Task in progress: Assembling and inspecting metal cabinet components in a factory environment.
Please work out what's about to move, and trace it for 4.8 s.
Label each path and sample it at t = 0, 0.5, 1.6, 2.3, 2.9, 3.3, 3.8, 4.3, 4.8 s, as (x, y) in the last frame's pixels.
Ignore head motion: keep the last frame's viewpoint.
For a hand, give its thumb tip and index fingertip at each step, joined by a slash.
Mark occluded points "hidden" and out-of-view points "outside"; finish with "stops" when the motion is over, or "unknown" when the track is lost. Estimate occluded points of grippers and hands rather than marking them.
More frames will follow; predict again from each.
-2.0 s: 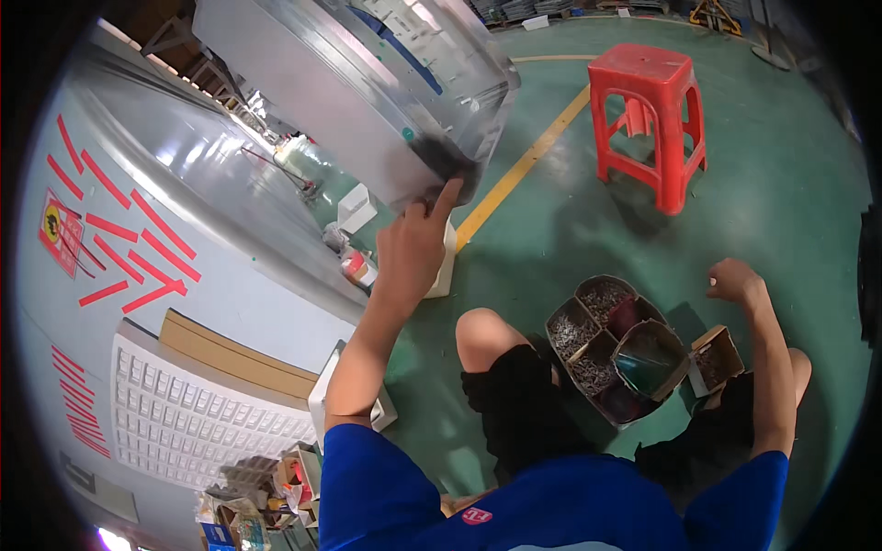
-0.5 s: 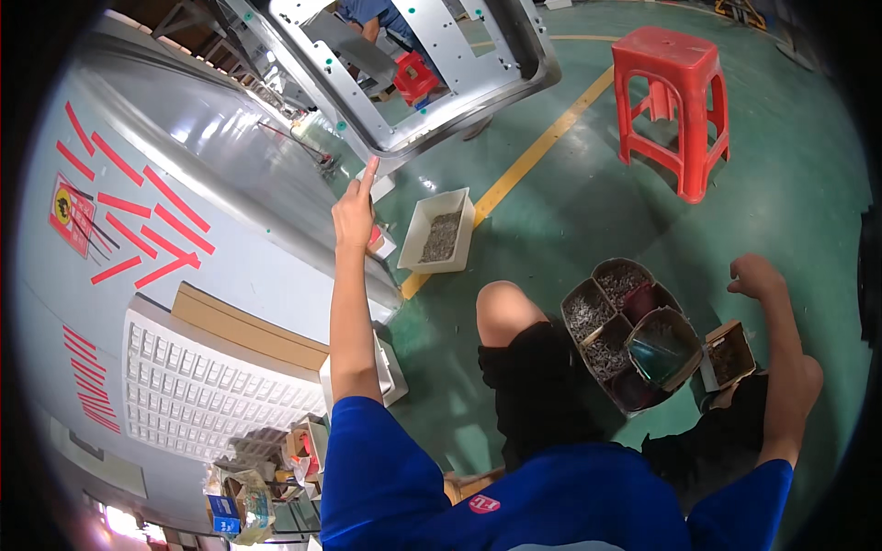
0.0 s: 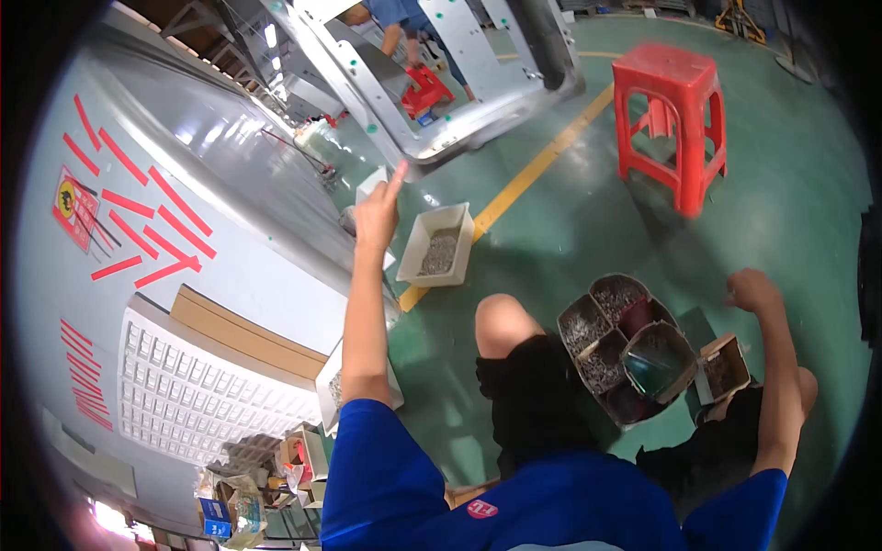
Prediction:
gray metal cabinet frame: (427, 62) (455, 8) (534, 2) (644, 32) (675, 20) (675, 20) (675, 20) (675, 20) (794, 91)
left hand: (386, 196)/(405, 162) (416, 184)/(433, 154) (517, 214)/(557, 190) (597, 255)/(628, 242) (531, 187)/(543, 182) (542, 196)/(545, 188) (542, 191)/(551, 187) stops
right hand: (732, 303)/(738, 294) (726, 303)/(732, 292) (727, 304)/(734, 296) (733, 307)/(737, 296) (728, 307)/(733, 299) (725, 307)/(731, 300) (725, 309)/(730, 300) (724, 297)/(726, 288) (756, 219)/(747, 216)

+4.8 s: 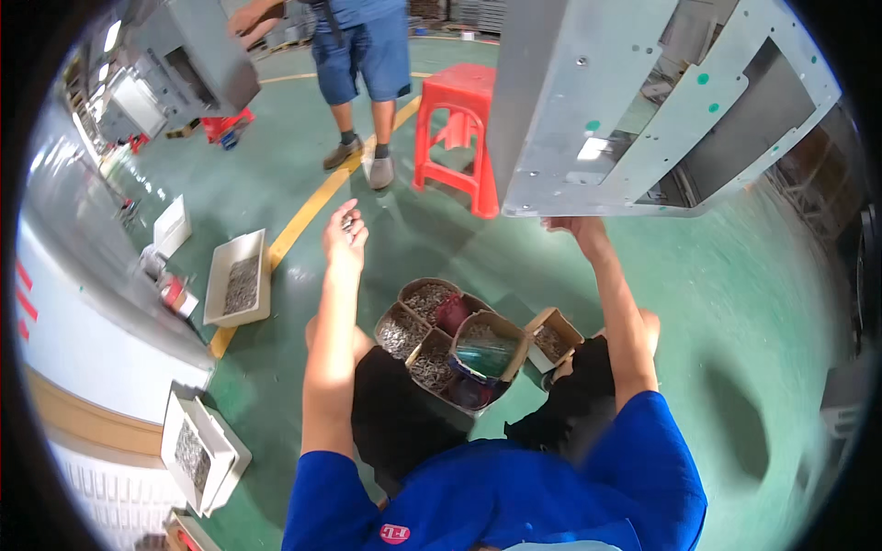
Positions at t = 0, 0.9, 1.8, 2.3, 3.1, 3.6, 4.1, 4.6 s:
gray metal cabinet frame: (655, 103) (738, 208) (682, 120) (684, 107) (769, 209) (792, 260) (792, 286) (794, 259)
handful of small screws: (349, 223) (349, 224) (366, 227) (352, 226) (366, 218) (367, 215) (367, 215) hidden
left hand: (345, 207)/(355, 201) (347, 204)/(358, 199) (360, 207)/(370, 204) (350, 212)/(358, 209) (363, 205)/(369, 201) (360, 204)/(367, 201) (360, 204)/(370, 202) (341, 167)/(351, 158)
right hand: (569, 206)/(559, 205) (717, 246)/(716, 236) (606, 265)/(625, 246) (583, 217)/(599, 182) (726, 296)/(739, 283) (702, 287)/(709, 266) (707, 343)/(724, 302) (702, 289)/(709, 248)

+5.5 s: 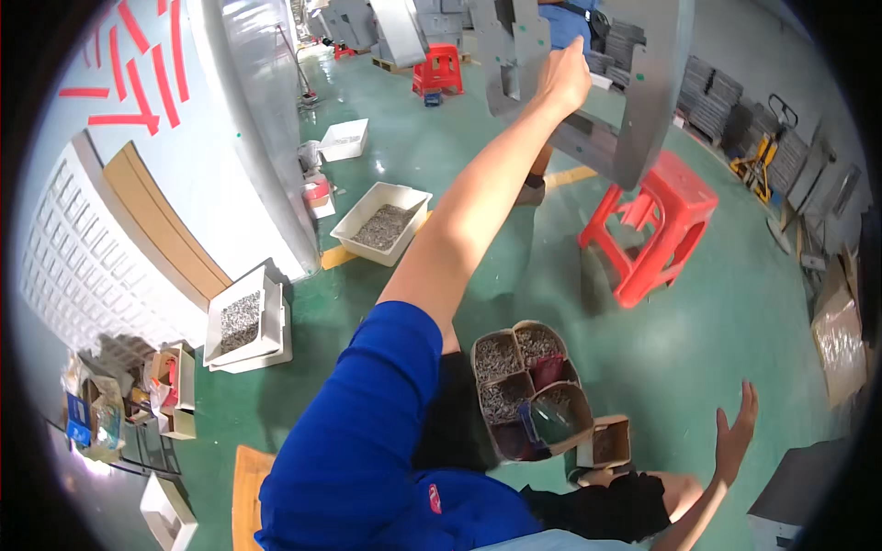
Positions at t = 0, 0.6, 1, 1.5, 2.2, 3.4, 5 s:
gray metal cabinet frame: (586, 76) (636, 131) (616, 136) (504, 114) (588, 90) (729, 140) (715, 342)
left hand: (583, 63)/(576, 38) (640, 140)/(629, 149) (527, 137)/(518, 149) (381, 96)/(398, 95) (460, 98)/(468, 104) (543, 238)/(555, 240) (530, 229)/(542, 225)
right hand: (727, 415)/(747, 381) (660, 395)/(670, 371) (646, 348)/(658, 321) (477, 247)/(490, 179) (518, 244)/(544, 219) (729, 332)/(734, 320) (510, 490)/(515, 492)

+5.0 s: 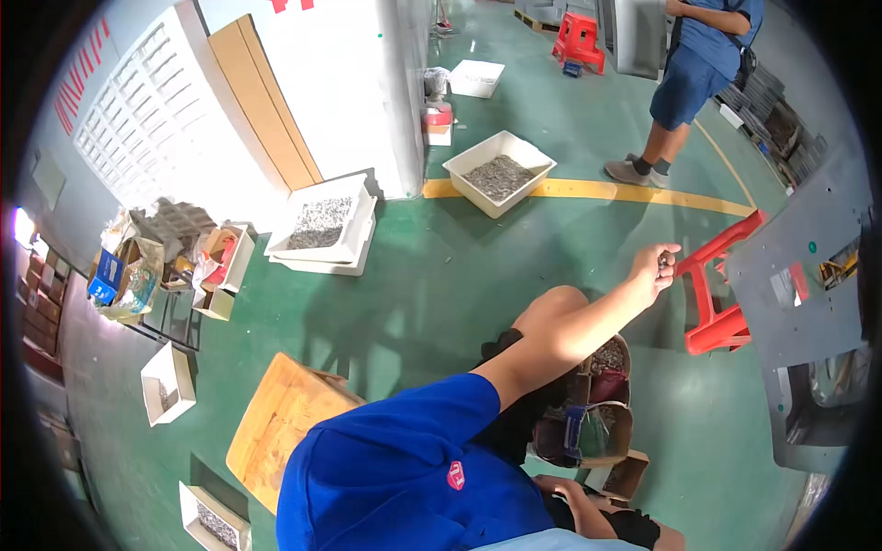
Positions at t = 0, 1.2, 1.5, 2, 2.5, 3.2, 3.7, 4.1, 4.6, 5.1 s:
gray metal cabinet frame: (638, 34) (638, 34) (638, 34) (638, 34) (638, 34) (638, 34) (638, 34) (732, 97) (746, 120) (743, 99)
handful of small screws: (663, 262) (679, 305) (685, 392) (681, 405) (702, 422) hidden hidden hidden hidden hidden
left hand: (664, 246)/(674, 248) (686, 286)/(688, 303) (708, 397)/(694, 398) (693, 429)/(701, 423) (693, 297)/(679, 293) (610, 262)/(613, 240) (672, 95)/(649, 76) (719, 138)/(705, 118) (701, 182)/(726, 166) (711, 165)/(717, 127)
right hand: (520, 483)/(522, 485) (671, 391)/(650, 391) (696, 387)/(680, 361) (699, 408)/(695, 385) (719, 399)/(709, 412) (741, 451)/(738, 463) (743, 451)/(739, 464) (743, 451)/(740, 465) (740, 443)/(736, 459) (737, 437)/(734, 452)

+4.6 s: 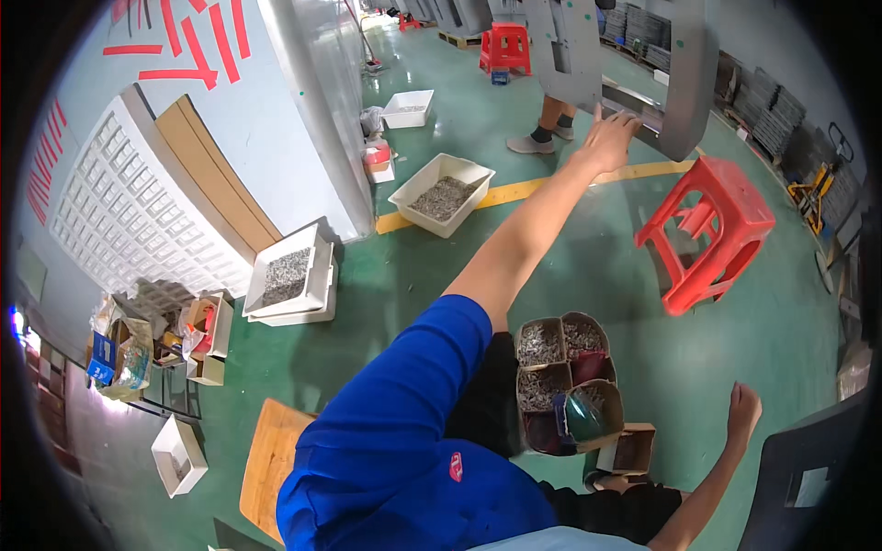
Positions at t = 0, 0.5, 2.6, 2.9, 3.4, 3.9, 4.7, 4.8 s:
gray metal cabinet frame: (623, 66) (611, 46) (684, 83) (658, 82) (643, 102) (697, 96) (726, 124) (722, 133)
left hand: (617, 145)/(638, 121) (618, 125)/(614, 86) (580, 66)/(562, 25) (545, 58)/(529, 26) (525, 52)/(523, 28) (566, 65)/(564, 34) (586, 75)/(564, 47) (593, 97)/(560, 59)
right hand: (740, 383)/(742, 401) (735, 379)/(737, 394) (723, 374)/(726, 387) stops

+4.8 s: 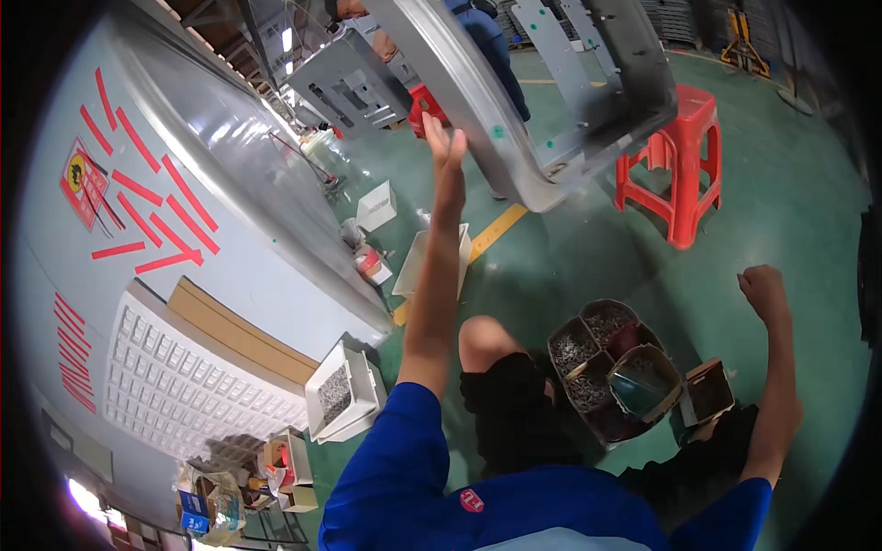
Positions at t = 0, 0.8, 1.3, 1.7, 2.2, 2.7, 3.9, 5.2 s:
gray metal cabinet frame: (531, 85) (571, 91) (539, 97) stops
left hand: (458, 130)/(427, 114) (572, 146)/(523, 124) (570, 184)/(548, 161) (582, 267)/(575, 254) (611, 242)/(618, 197) (647, 269)/(675, 244) (611, 300)/(604, 289) (611, 304)/(605, 291)
right hand: (743, 277)/(753, 286) (747, 276)/(760, 286) (746, 275)/(760, 286) (743, 274)/(757, 284) (737, 262)/(751, 274) (736, 255)/(748, 265) (737, 260)/(750, 271) (739, 261)/(754, 274)

